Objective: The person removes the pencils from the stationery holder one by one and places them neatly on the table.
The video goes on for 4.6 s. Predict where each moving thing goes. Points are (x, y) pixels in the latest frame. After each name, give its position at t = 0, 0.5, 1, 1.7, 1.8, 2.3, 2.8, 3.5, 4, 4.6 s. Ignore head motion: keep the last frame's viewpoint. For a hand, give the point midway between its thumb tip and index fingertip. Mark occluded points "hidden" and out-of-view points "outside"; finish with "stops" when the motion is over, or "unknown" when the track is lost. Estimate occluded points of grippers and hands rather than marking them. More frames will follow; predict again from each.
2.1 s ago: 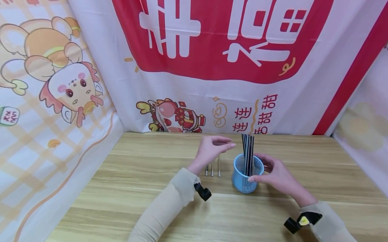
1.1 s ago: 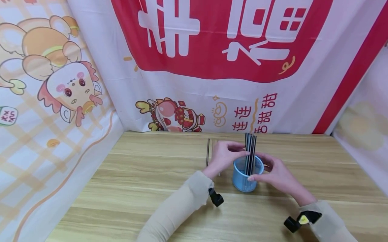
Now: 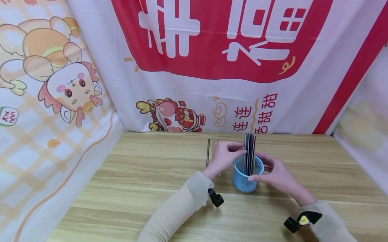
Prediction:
teal pencil: hidden (243, 153) (241, 152) (235, 140) (233, 139) (221, 128) (208, 126) (198, 131) (198, 143) (201, 150)
left hand: (242, 147) (240, 144) (238, 140) (229, 127) (228, 125) (213, 116) (200, 114) (195, 120) (195, 126) (199, 136)

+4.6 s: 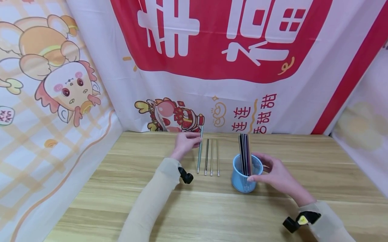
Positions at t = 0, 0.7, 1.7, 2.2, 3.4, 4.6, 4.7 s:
left hand: (198, 136) (198, 141) (199, 145) (199, 145) (208, 130) (235, 145) (237, 145)

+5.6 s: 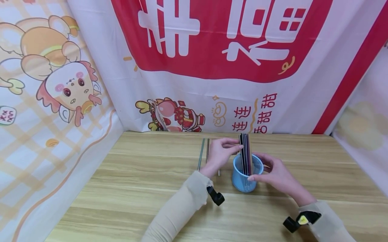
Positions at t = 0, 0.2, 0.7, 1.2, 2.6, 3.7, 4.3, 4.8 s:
black pencil: hidden hidden (242, 153) (242, 154) (227, 138) (199, 144) (192, 143) (193, 148)
left hand: (237, 143) (238, 144) (238, 143) (237, 141) (216, 120) (190, 125) (188, 125) (192, 128)

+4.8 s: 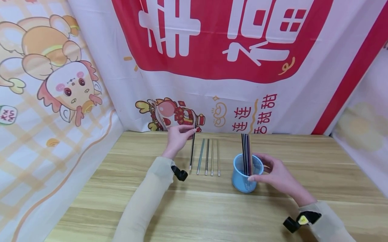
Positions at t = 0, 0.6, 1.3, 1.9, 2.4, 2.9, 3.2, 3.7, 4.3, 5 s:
black pencil: (193, 148) (195, 151) (195, 154) stops
left hand: (192, 128) (195, 135) (195, 139) (194, 141) (195, 142) (195, 142) (195, 139) (199, 129) (217, 137) (237, 143)

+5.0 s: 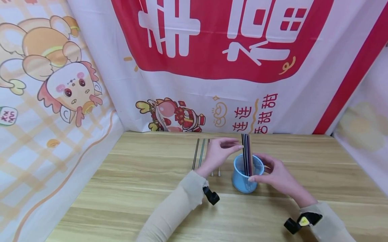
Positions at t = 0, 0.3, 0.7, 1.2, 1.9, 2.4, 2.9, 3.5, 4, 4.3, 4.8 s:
black pencil: hidden hidden (244, 154) (243, 154) (240, 152) (237, 148) (235, 145) (231, 141) (216, 132) (209, 132) (195, 137)
left hand: (237, 143) (240, 142) (241, 143) (240, 143) (236, 139) (231, 134) (228, 130) (221, 125) (205, 117) (198, 117) (187, 123)

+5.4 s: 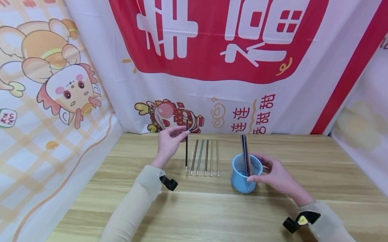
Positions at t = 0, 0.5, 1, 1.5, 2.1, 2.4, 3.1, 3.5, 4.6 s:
black pencil: (187, 145) (187, 151) (188, 153) (187, 157) (187, 157) (187, 156) (186, 160) stops
left hand: (185, 129) (187, 135) (188, 140) (188, 144) (188, 144) (188, 143) (195, 128) (208, 132) (236, 147)

